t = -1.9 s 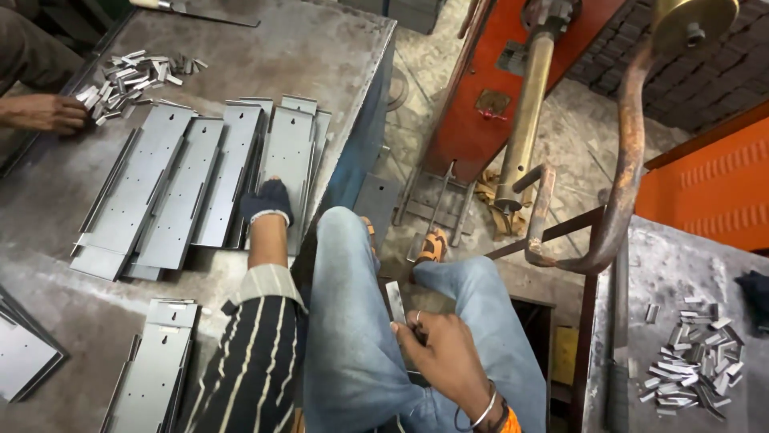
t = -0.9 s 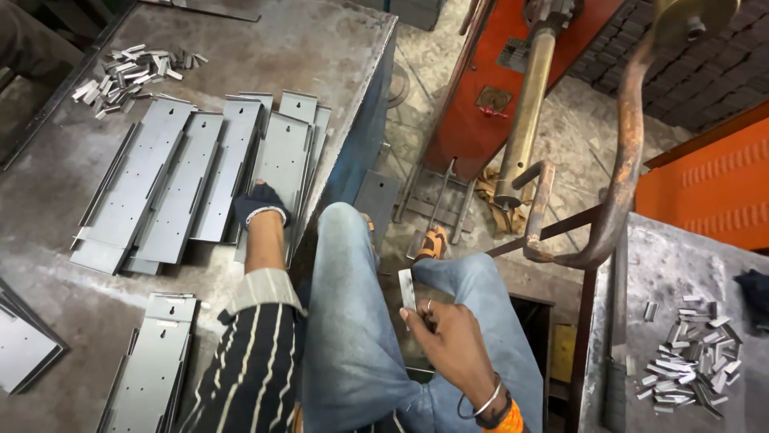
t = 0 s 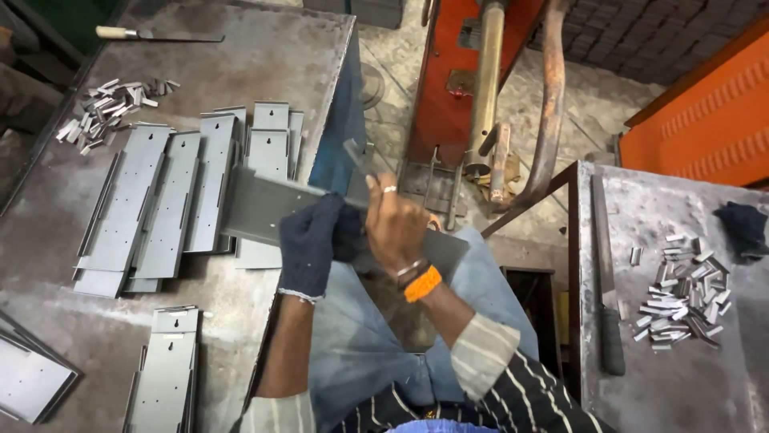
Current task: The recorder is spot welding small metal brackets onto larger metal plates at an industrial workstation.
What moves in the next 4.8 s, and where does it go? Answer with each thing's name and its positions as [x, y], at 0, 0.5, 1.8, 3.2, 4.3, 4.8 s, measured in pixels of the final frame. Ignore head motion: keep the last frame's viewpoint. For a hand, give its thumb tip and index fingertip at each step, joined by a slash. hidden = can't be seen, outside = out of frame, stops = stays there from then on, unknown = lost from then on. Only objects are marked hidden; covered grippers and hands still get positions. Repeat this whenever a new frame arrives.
grey metal plate with keyhole: [336, 226] [358, 227] [468, 263] [381, 231] [386, 214] [391, 222]
thin flat metal strip tool: [358, 159] [382, 193] hidden [544, 241] [534, 242] [540, 248]
small metal bracket: hidden hidden hidden [539, 221] [514, 217] [520, 227]
left hand: [333, 201]/[348, 215] [356, 237]/[352, 234] [440, 280]/[439, 272] [388, 267]/[396, 249] [383, 226]/[390, 219] [389, 241]/[394, 231]
right hand: [368, 184]/[376, 186] [402, 202]/[404, 208] [628, 282]/[636, 282] [537, 241]/[546, 252] [525, 245]/[534, 250] [532, 261]/[538, 282]

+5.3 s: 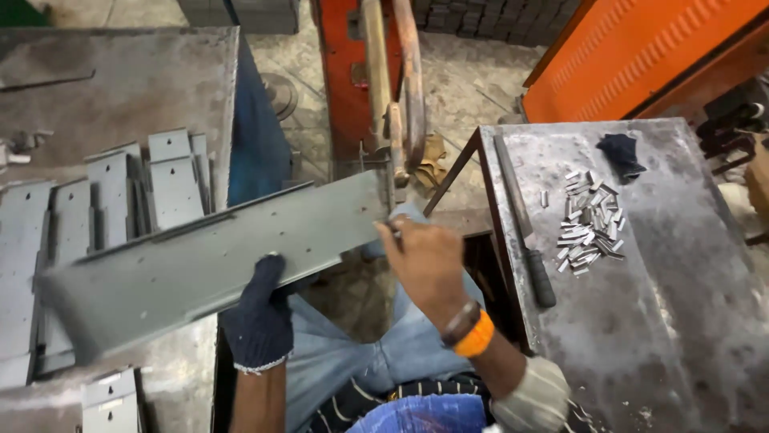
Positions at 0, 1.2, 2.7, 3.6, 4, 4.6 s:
grey metal plate with keyhole: [222, 265] [46, 422] hidden hidden hidden hidden
grey metal plate with keyhole: [178, 198] [178, 198] [473, 214] [510, 212] [544, 214] [564, 200]
thin flat metal strip tool: [392, 229] [306, 274] hidden hidden [565, 205] hidden
left hand: [278, 276]/[269, 258] [204, 228]/[212, 229] [353, 261]/[351, 243] [360, 270]/[354, 253] [351, 254]/[356, 246] [378, 277]/[382, 257]
right hand: [377, 231]/[396, 240] [314, 290]/[337, 293] [572, 228]/[576, 230] [586, 207]/[591, 212] [572, 212]/[575, 213] [523, 203]/[528, 202]

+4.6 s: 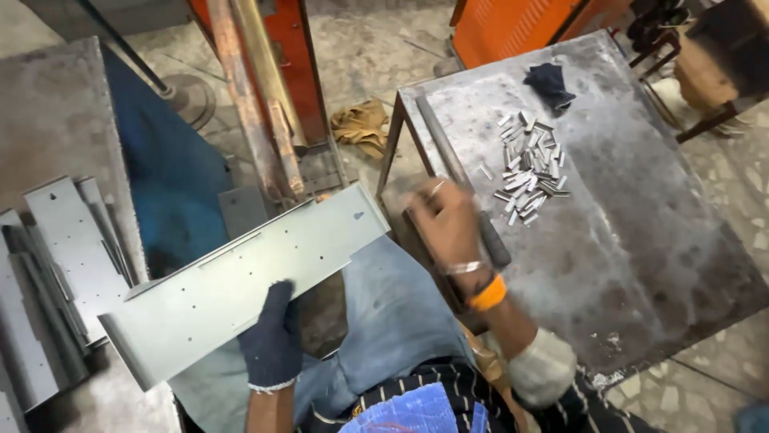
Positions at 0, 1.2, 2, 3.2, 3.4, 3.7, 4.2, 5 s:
grey metal plate with keyhole: [246, 286] [111, 316] [90, 313] outside outside outside outside outside
grey metal plate with keyhole: [77, 255] [77, 255] [77, 255] [77, 255] [77, 255] [77, 255] [77, 255] [54, 255]
thin flat metal strip tool: hidden [299, 226] [303, 223] [217, 342] [204, 360] [205, 355] [218, 335] [256, 295]
left hand: [288, 306]/[285, 286] [184, 335]/[163, 314] [150, 312]/[136, 286] [156, 373]/[125, 358] outside outside [135, 424]/[143, 419] [82, 275]/[48, 279]
right hand: [411, 194]/[418, 190] [279, 226]/[296, 226] [293, 223]/[320, 237] [259, 296]/[277, 292] [229, 368]/[250, 360] [224, 363]/[245, 354] [235, 341]/[255, 335] [271, 301]/[292, 299]

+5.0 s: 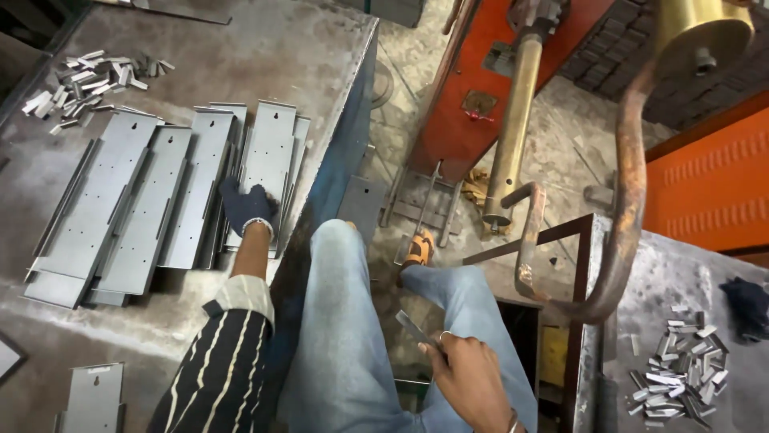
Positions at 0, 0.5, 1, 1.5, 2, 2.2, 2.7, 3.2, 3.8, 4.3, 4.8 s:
grey metal plate with keyhole: [264, 168] [263, 168] [281, 176] [288, 182] [398, 348] [441, 416] [473, 375] [534, 371] [556, 378] [622, 427] outside
thin flat metal strip tool: [412, 327] [400, 321] [406, 317] [416, 309] [388, 223] [404, 232] [444, 269] [683, 350] [651, 330] [596, 343] [613, 366]
left hand: [260, 190]/[235, 176] [290, 197]/[278, 187] [273, 180]/[258, 178] [269, 170]/[262, 166] [372, 272]/[381, 256] [383, 275]/[385, 249] [378, 307]/[377, 290] [392, 316]/[398, 312] [398, 317]/[407, 317] [421, 351]/[431, 335] [393, 354]/[392, 339]
right hand: [424, 345]/[441, 356] [413, 336]/[428, 346] [419, 334]/[432, 340] [430, 327]/[439, 333] [400, 247]/[412, 233] [413, 252]/[421, 249] [461, 285]/[463, 283] [683, 364]/[689, 363] [647, 337]/[653, 340] [609, 355]/[618, 352] [605, 368]/[621, 348]

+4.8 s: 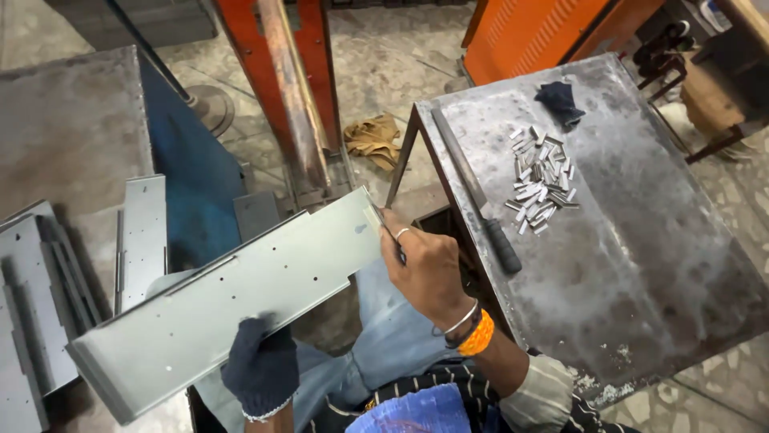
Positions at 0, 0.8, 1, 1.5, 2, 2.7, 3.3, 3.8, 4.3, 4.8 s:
grey metal plate with keyhole: [231, 301] [122, 311] [125, 319] [127, 281] [127, 281] outside outside outside outside hidden
grey metal plate with keyhole: [142, 241] [142, 241] [142, 241] [142, 241] [142, 241] [142, 241] [142, 241] [139, 262] [117, 298] [268, 253]
thin flat metal strip tool: [387, 229] [342, 230] [349, 244] [334, 221] [339, 221] [202, 394] [208, 356] [262, 311] [307, 247] hidden
small metal bracket: [374, 216] [327, 214] [327, 209] [328, 199] [331, 196] hidden hidden hidden hidden hidden
left hand: [278, 333]/[267, 322] [234, 302]/[229, 284] [245, 311]/[244, 295] [239, 283]/[221, 261] [237, 289]/[230, 268] outside [167, 390]/[177, 386] [174, 263]/[194, 250] [125, 321]/[133, 309] [249, 266]/[260, 251]
right hand: [382, 234]/[385, 213] [332, 230]/[354, 247] [336, 238]/[350, 241] [327, 229]/[342, 230] [327, 236]/[335, 218] [216, 408]/[241, 396] [221, 371]/[246, 360] [271, 329]/[295, 326] [311, 269]/[327, 275] [491, 212]/[494, 216]

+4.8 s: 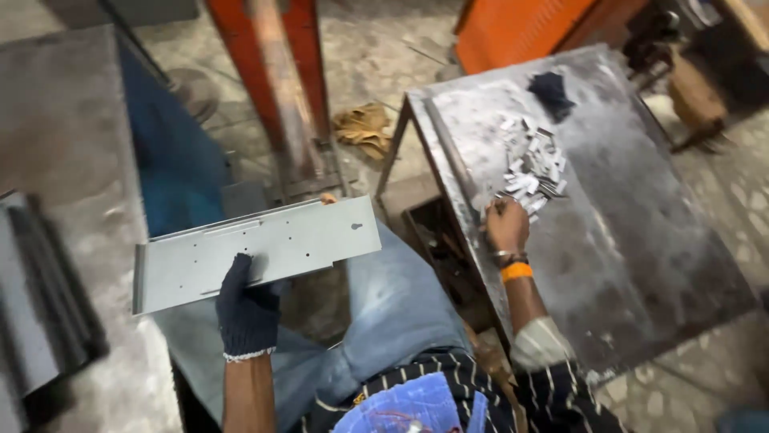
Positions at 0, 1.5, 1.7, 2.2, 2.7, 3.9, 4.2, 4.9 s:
grey metal plate with keyhole: [258, 253] [553, 171] [429, 210] [314, 265] [326, 274] [86, 336] [79, 330] [87, 311]
thin flat metal strip tool: hidden [498, 152] [416, 184] [383, 206] [409, 202] [338, 223] [333, 215] [340, 214]
small metal bracket: hidden hidden hidden [386, 209] [398, 193] [326, 212] [318, 201] [331, 189]
left hand: [238, 263]/[249, 247] [289, 272]/[288, 257] [314, 283]/[303, 265] [313, 274]/[287, 243] [302, 306]/[289, 285] [219, 298]/[218, 283] [213, 280]/[212, 263] [207, 276]/[214, 258]
right hand: [486, 204]/[489, 207] [492, 164]/[495, 167] [428, 194]/[434, 191] [389, 219]/[400, 215] [405, 205]/[414, 194] [327, 227]/[338, 219] [322, 217]/[342, 221] [329, 231]/[339, 217]

